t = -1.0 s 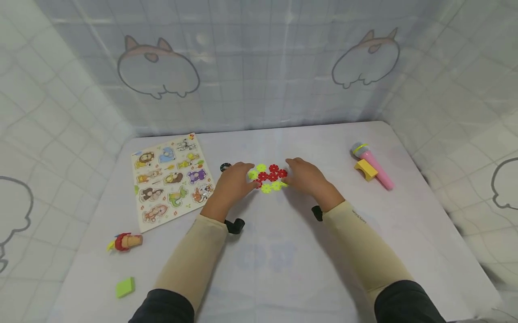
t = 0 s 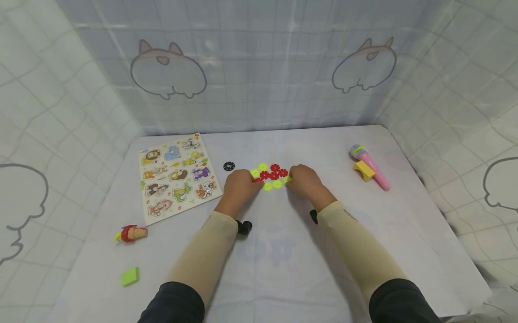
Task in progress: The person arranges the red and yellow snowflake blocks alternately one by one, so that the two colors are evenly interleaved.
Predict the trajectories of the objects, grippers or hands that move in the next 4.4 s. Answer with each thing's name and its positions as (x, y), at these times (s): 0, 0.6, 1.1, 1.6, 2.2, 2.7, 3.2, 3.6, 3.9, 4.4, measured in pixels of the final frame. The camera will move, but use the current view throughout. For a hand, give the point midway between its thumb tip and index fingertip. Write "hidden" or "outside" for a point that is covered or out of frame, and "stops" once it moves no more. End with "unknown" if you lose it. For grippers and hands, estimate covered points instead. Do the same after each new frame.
red snowflake block: (257, 180) (257, 182) (251, 191) (242, 226) (232, 231) stops
yellow snowflake block: (287, 179) (288, 182) (295, 189) (286, 228) (249, 229) stops
left hand: (250, 188) (246, 185) (243, 190) (233, 228) (222, 231) (225, 232) (225, 234) (226, 235) (226, 235) (233, 236)
right hand: (283, 183) (286, 182) (292, 188) (282, 228) (241, 233) (238, 236) (236, 235) (248, 212) (268, 183) (263, 180)

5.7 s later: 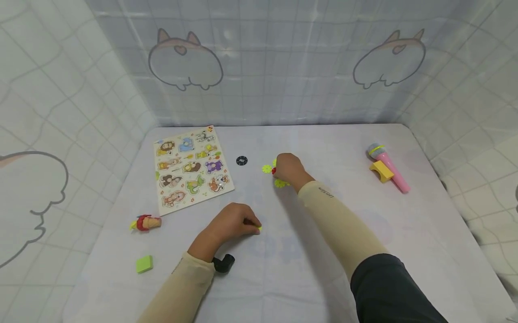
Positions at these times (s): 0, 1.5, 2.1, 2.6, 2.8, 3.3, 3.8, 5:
red snowflake block: (274, 170) (279, 222) (267, 228) stops
yellow snowflake block: (267, 169) (267, 169) (267, 169) (267, 169) (267, 169) (267, 169) (266, 169) (293, 196)
right hand: (271, 175) (274, 222) (261, 233) (264, 220) (269, 199) (266, 176) (261, 172) (289, 197)

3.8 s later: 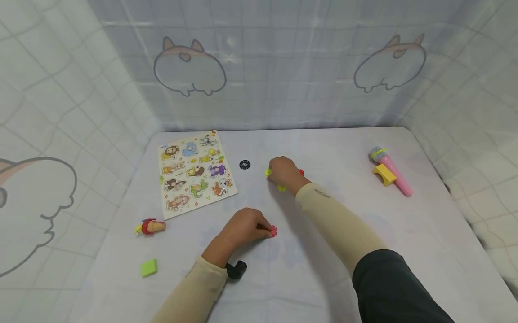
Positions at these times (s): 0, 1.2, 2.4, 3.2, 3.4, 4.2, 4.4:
yellow snowflake block: (269, 172) (295, 200) (283, 231) stops
right hand: (264, 175) (292, 200) (278, 236) (277, 234) (283, 215) (295, 175) (295, 176)

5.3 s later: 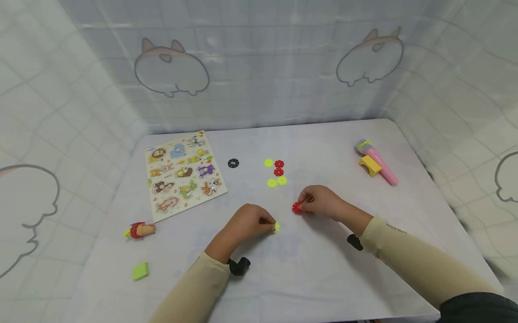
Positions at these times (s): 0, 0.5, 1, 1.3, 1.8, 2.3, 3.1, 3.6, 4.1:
red snowflake block: (297, 208) (287, 227) stops
yellow snowflake block: (269, 163) (269, 163) (269, 163) (269, 163) (269, 163) (266, 164) (284, 178) (298, 222) (295, 225)
right hand: (294, 207) (283, 227) (279, 231) (280, 212) (270, 163) (262, 165) (279, 179) (293, 222) (291, 229)

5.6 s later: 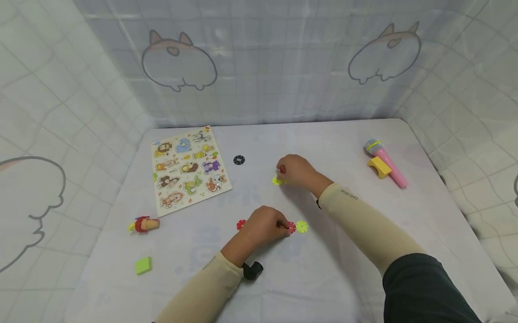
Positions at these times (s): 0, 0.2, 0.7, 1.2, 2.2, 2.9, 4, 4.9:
red snowflake block: (285, 162) (285, 162) (284, 162) (291, 161) (314, 225) stops
yellow snowflake block: (277, 181) (277, 181) (277, 181) (277, 181) (277, 181) (276, 180) (308, 187) (326, 223)
left hand: (283, 234) (285, 235) (285, 233) (284, 232) (284, 232) (285, 232) (287, 232) (301, 230)
right hand: (272, 172) (279, 163) (279, 163) (287, 160) (308, 219) (271, 181) (303, 187) (322, 223)

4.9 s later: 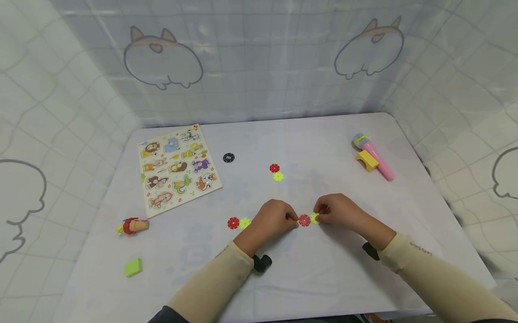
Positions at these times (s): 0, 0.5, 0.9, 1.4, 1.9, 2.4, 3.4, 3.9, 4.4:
red snowflake block: (274, 168) (274, 168) (273, 167) (281, 165) (328, 208) (328, 217) stops
yellow snowflake block: (278, 177) (278, 177) (278, 177) (278, 177) (278, 177) (278, 177) (278, 174) (327, 196) (341, 214)
right hand: (312, 218) (288, 179) (267, 169) (278, 165) (323, 207) (320, 208) (271, 177) (323, 195) (337, 214)

